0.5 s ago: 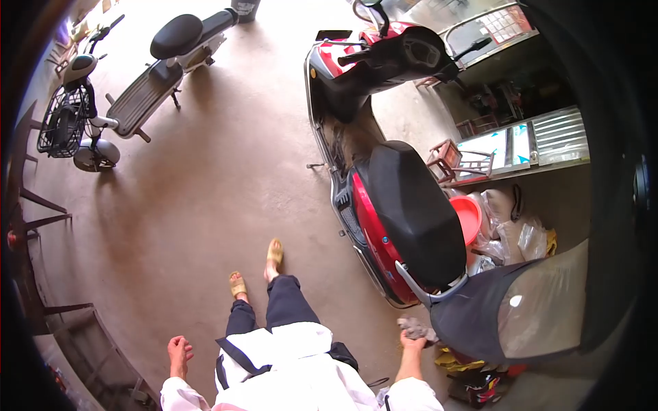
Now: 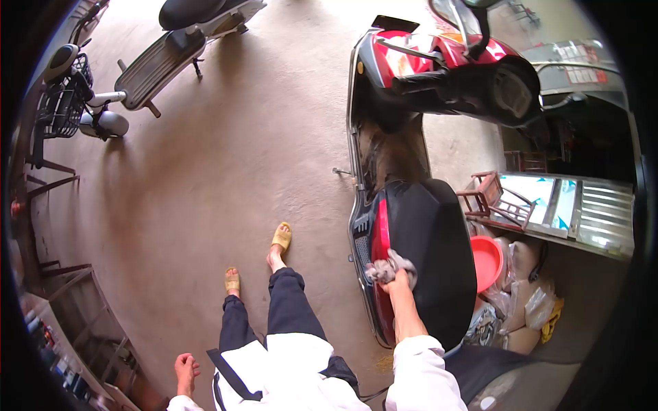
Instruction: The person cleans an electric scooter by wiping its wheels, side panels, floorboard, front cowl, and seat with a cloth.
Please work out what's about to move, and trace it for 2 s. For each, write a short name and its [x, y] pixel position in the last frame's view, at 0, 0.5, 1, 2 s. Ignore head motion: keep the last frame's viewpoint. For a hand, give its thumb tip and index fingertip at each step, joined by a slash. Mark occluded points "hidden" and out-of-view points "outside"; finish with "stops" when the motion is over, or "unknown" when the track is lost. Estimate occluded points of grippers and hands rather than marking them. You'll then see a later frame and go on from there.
grey cleaning cloth: [390, 269] [398, 181] [382, 221] [370, 231]
left hand: [191, 358]/[191, 356] [224, 367]/[223, 366] [215, 339]/[217, 339] [223, 341]/[225, 341]
right hand: [395, 260]/[389, 258] [398, 188]/[399, 186] [383, 231]/[382, 229] [375, 228]/[374, 228]

